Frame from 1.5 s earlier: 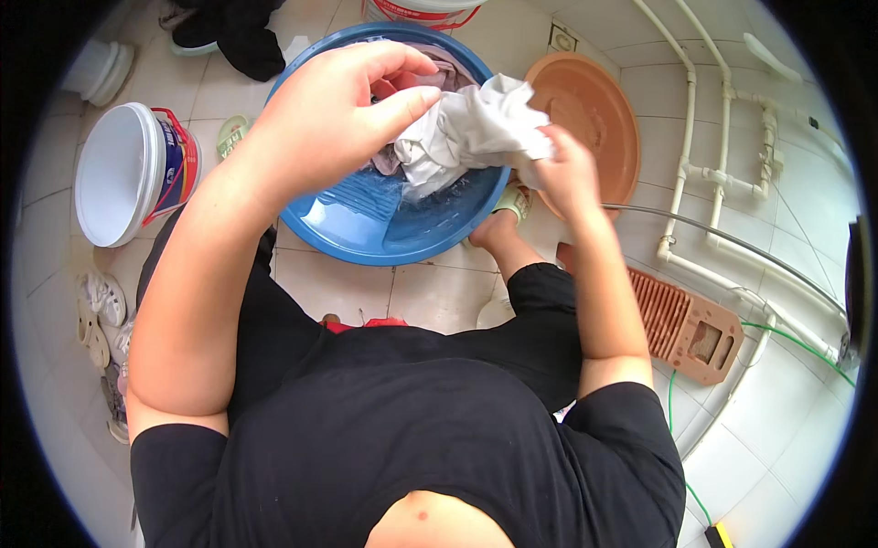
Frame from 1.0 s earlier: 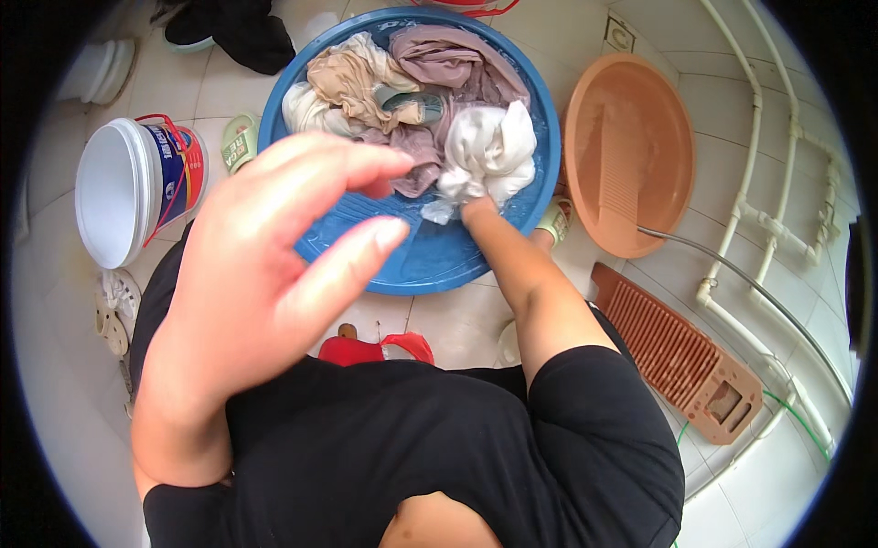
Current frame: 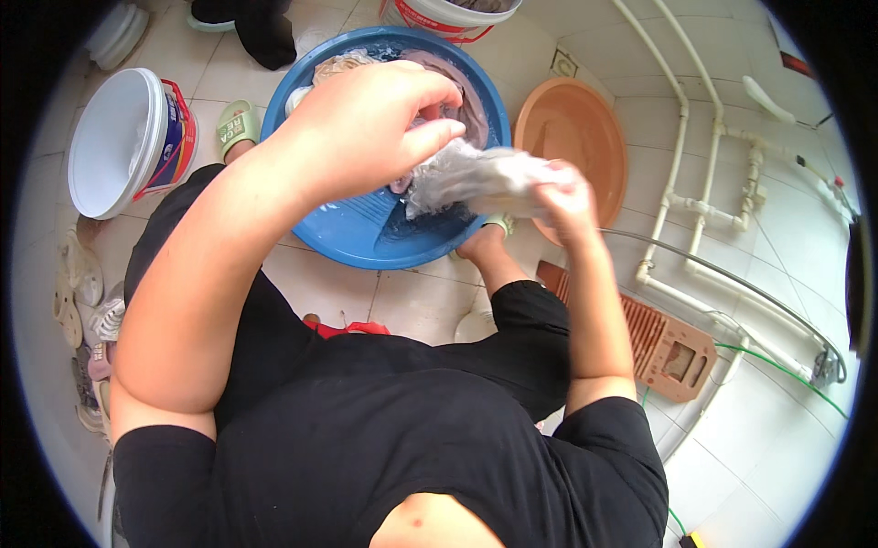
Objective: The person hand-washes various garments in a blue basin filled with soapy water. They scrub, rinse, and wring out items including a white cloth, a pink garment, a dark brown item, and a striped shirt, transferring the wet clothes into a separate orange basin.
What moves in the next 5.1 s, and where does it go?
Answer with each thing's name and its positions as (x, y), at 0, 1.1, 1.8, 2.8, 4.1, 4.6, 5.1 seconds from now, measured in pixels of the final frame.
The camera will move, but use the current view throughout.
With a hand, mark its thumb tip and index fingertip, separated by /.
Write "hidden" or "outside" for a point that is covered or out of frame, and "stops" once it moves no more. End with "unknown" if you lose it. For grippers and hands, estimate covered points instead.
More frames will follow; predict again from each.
white printed shirt: (480, 181) (439, 145) (442, 140) (701, 244) (417, 148) (444, 160) (772, 351)
left hand: (441, 128)/(446, 102) (422, 142)/(432, 109) (427, 150)/(435, 121) (495, 146)/(500, 133) (426, 75)/(431, 84) (465, 110)/(460, 113) (393, 183)/(415, 95)
right hand: (536, 185)/(536, 169) (418, 191)/(428, 179) (433, 195)/(436, 185) (818, 255)/(825, 204) (410, 182)/(412, 164) (419, 216)/(410, 204) (725, 189)/(735, 157)

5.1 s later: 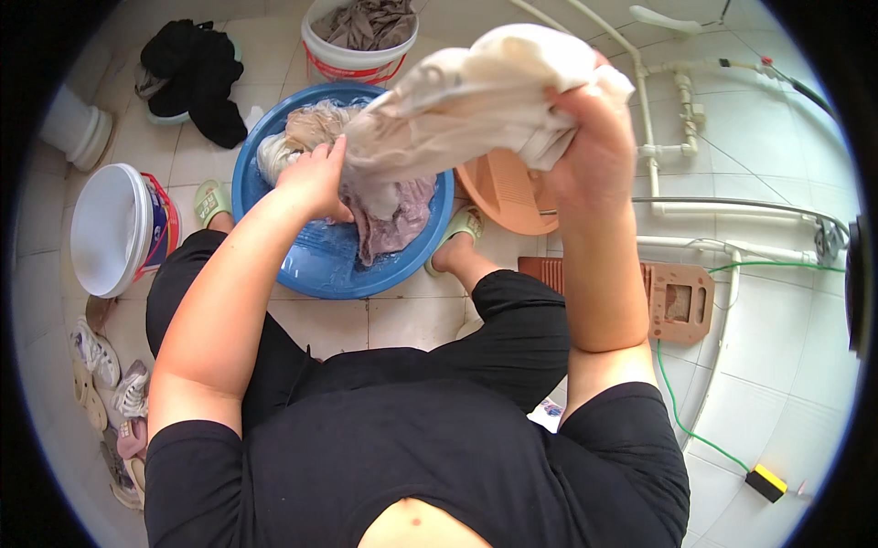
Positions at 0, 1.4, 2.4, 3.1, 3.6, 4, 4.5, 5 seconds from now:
white printed shirt: (473, 107) (391, 168) (377, 171) (203, 205) (123, 235) stops
dusty pink trousers: (394, 219) (394, 219) (394, 219) (394, 219) (380, 188) (360, 175) (381, 114) (382, 140)
left hand: (343, 212)/(341, 136) (326, 98)/(361, 90) (322, 119)/(324, 119) (158, 162)/(151, 118) (319, 180)/(310, 151) (332, 224)/(329, 139) (380, 168)/(378, 145) (352, 110)/(391, 96)
right hand: (562, 85)/(558, 56) (424, 129)/(376, 125) (392, 145)/(370, 146) (398, 219)/(398, 220) (365, 240)/(374, 216) (394, 175)/(381, 170) (429, 60)/(404, 29) (355, 207)/(369, 173)

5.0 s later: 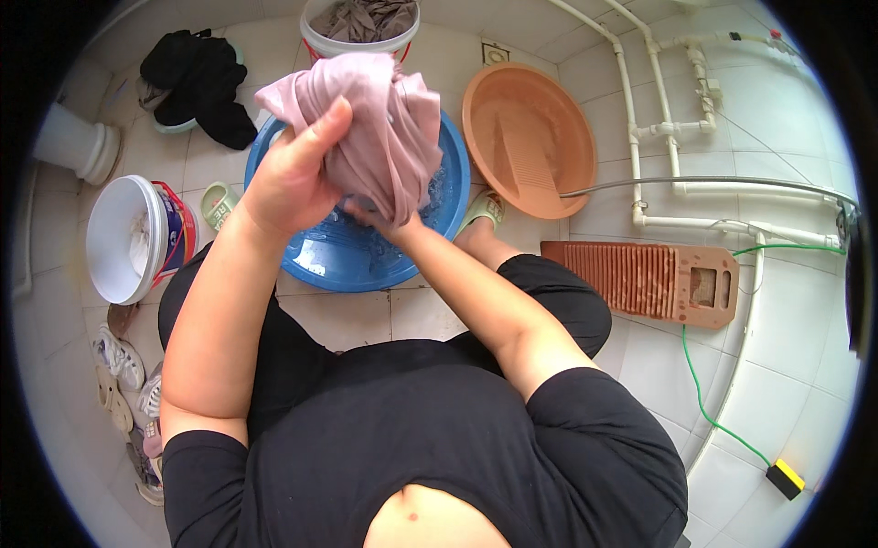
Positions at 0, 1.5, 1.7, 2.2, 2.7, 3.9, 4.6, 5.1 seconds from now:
dusty pink trousers: (368, 130) (402, 181) (391, 181) (458, 103) (391, 143) (398, 165) (495, 105) (369, 118)
left hand: (338, 103)/(380, 85) (317, 104)/(325, 97) (315, 101)/(326, 94) (297, 98)/(304, 88) (315, 104)/(320, 97) (347, 166)/(341, 135) (382, 162)/(377, 107) (332, 87)/(350, 73)
right hand: (364, 199)/(377, 163) (402, 238)/(406, 236) (411, 252)/(409, 238) (622, 68)/(626, 36) (459, 139)/(455, 113) (404, 238)/(396, 234) (603, 108)/(626, 27) (456, 109)/(423, 129)

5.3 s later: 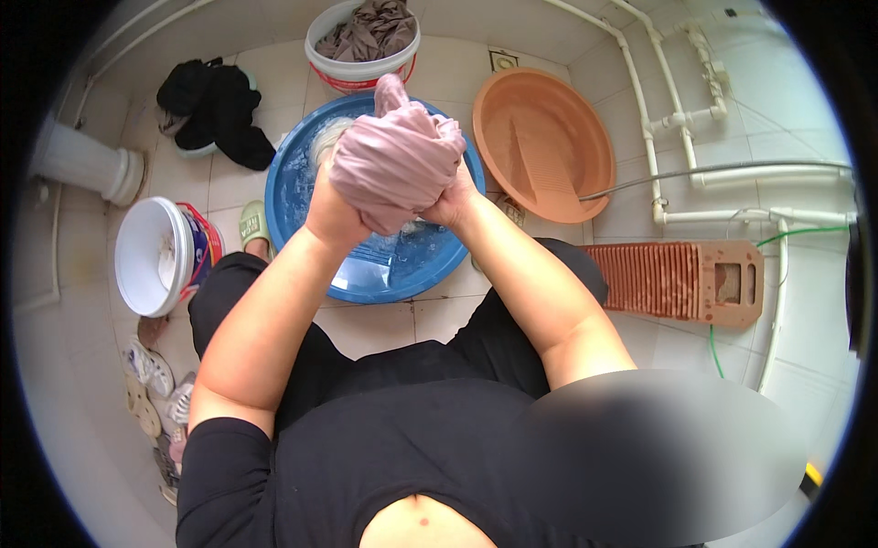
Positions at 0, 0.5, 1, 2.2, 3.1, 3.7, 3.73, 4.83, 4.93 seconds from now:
dusty pink trousers: (394, 162) (372, 142) (377, 189) (141, 249) (163, 256) stops
small beige garment: (409, 208) (409, 208) (409, 208) (409, 208) (413, 205) (372, 200) (361, 198) (410, 201) (414, 203)
left hand: (349, 139)/(381, 121) (323, 117)/(347, 111) (381, 163)/(384, 154) (114, 256)/(92, 247) (280, 119)/(293, 113) (342, 168)/(336, 185) (338, 167)/(333, 188) (340, 167)/(341, 169) (351, 175)/(347, 171)
right hand: (466, 119)/(392, 127) (418, 93)/(383, 94) (381, 166)/(374, 160) (393, 135)/(385, 143) (426, 245)/(424, 233) (382, 179)/(371, 182) (376, 179)/(364, 184) (425, 247)/(421, 239) (408, 232)/(408, 230)

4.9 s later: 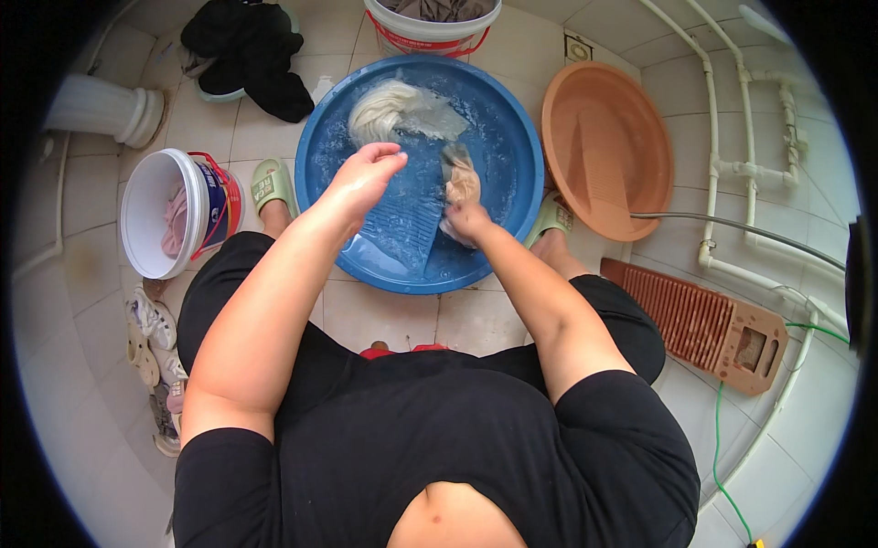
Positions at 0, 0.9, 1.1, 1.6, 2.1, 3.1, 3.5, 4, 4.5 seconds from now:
small beige garment: (460, 185) (466, 158) (433, 155) (426, 184) (156, 137) (167, 192) stops
cream garment: (399, 112) (399, 112) (399, 112) (399, 112) (399, 112) (400, 139) (449, 177) (567, 121) (477, 147)
left hand: (405, 161)/(398, 150) (451, 191)/(436, 151) (392, 117)/(401, 117) (412, 162)/(416, 170) (122, 141)/(105, 151) (289, 101)/(306, 94) (318, 105)/(332, 94) (331, 101)/(338, 91) (364, 114)/(366, 105)
right hand: (450, 217)/(450, 214) (491, 120)/(438, 129) (452, 127)/(429, 129) (390, 208)/(407, 214) (438, 193)/(438, 189) (428, 183)/(438, 167) (479, 221)/(488, 207) (724, 81)/(689, 48) (513, 169)/(509, 142)

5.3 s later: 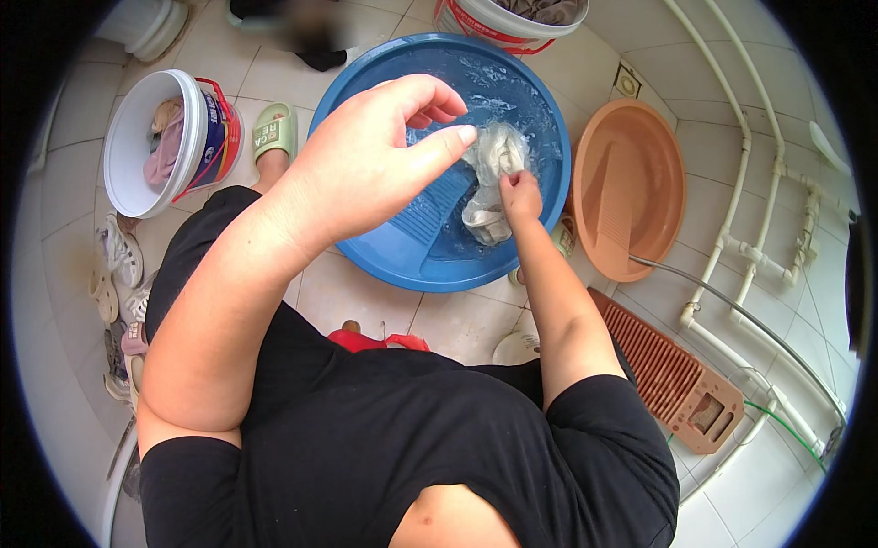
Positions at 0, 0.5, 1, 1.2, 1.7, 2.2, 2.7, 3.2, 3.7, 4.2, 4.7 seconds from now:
cream garment: (495, 178) (482, 195) (511, 182) (552, 167) (496, 146) (485, 166) (663, 278) (578, 215) (549, 186) (532, 219) (542, 186)
left hand: (464, 134)/(455, 115) (466, 140)/(457, 119) (470, 134)/(460, 113) (461, 130)/(455, 108) (465, 144)/(456, 117) (432, 177)/(424, 130) (482, 207)/(497, 111) (535, 216)/(572, 133) (484, 63)/(544, 86) (490, 74)/(535, 117) (492, 101)/(526, 109)
right hand: (497, 182)/(509, 176) (491, 199)/(503, 185) (578, 152)/(571, 132) (644, 162)/(637, 128) (495, 199)/(510, 188) (515, 183)/(512, 174) (767, 360)/(776, 286) (569, 169)/(524, 168) (630, 166)/(572, 127) (595, 187)/(539, 152) (611, 159)/(568, 127)

